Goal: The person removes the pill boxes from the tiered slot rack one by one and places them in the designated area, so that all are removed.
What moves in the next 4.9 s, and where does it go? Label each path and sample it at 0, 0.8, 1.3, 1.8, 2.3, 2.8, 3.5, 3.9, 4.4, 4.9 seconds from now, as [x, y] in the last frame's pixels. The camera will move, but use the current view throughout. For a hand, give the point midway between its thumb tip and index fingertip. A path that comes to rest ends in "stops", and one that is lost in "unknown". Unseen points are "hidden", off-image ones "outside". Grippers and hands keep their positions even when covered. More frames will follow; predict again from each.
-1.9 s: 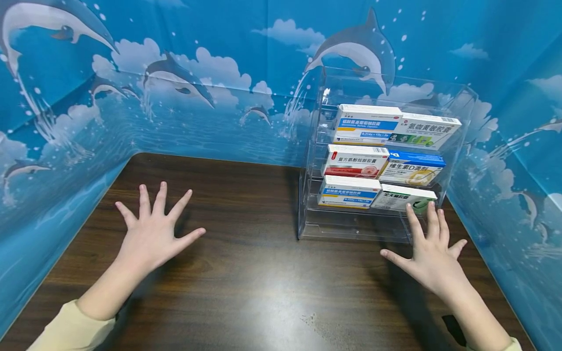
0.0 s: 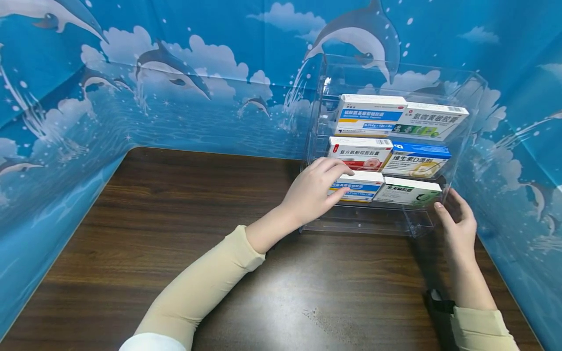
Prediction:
white, blue and yellow pill box: [355, 187] [357, 187] [358, 190] [361, 186] [368, 175] [305, 178] [263, 192] [264, 190] [265, 185] [267, 183]
left hand: [345, 182] [351, 179] [349, 179] [353, 176] [357, 162] [292, 161] [252, 175] [255, 174] [256, 169] [258, 168]

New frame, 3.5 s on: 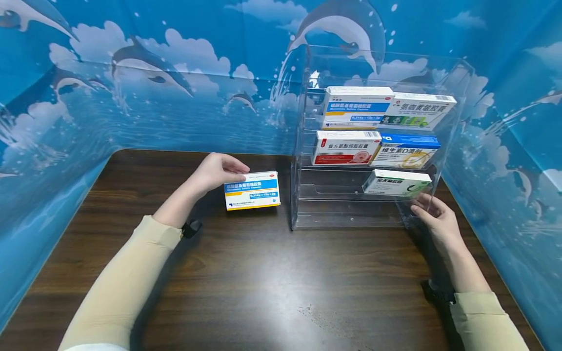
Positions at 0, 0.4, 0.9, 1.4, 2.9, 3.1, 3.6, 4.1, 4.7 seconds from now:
white, blue and yellow pill box: [252, 191] [254, 189] [255, 182] [256, 180] stops
left hand: [241, 174] [244, 172] [245, 167] [247, 165] [266, 154] [282, 158] [326, 167] [358, 174] [367, 173]

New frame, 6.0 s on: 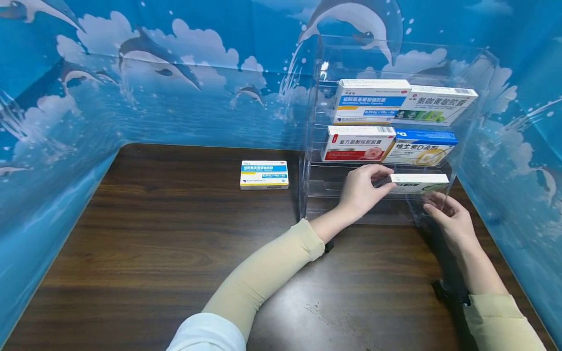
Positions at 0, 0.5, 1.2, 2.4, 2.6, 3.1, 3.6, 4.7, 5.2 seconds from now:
white and green pill box: [416, 184] [414, 183] [399, 175] [306, 175] [280, 173] [223, 176] [212, 178] stops
left hand: [390, 178] [387, 175] [375, 158] [265, 152] [242, 151] [188, 160] [178, 165] [185, 164] [184, 167]

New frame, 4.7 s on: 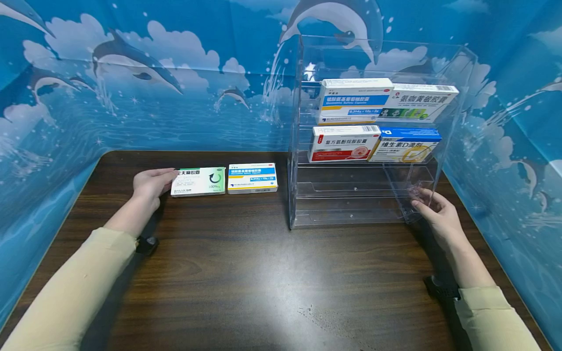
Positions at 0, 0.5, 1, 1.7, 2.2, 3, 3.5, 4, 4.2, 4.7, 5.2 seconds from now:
left hand: [170, 170] [169, 173] [172, 174] [176, 173] [175, 171] [186, 154] [227, 145] [269, 140] [282, 137] [314, 129] [337, 130]

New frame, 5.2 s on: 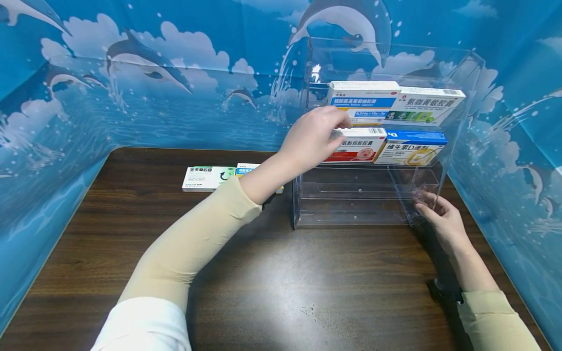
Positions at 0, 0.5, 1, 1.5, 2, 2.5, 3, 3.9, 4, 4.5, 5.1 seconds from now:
white and red pill box: [351, 145] [352, 146] [353, 145] [355, 147] [364, 131] [368, 128] [349, 151] [275, 185] [269, 189] [259, 206] [259, 219]
left hand: [343, 131] [349, 131] [347, 132] [347, 132] [356, 118] [359, 110] [338, 130] [263, 166] [256, 170] [248, 190] [248, 204]

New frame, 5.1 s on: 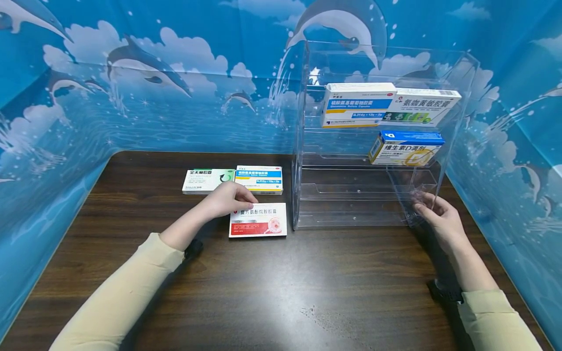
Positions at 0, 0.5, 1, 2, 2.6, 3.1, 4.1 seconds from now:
white and red pill box: [258, 220] [257, 222] [257, 222] [258, 222] [258, 215] [258, 210] [257, 207]
left hand: [248, 206] [247, 208] [243, 203] [235, 223] [236, 218] [237, 214] [236, 210]

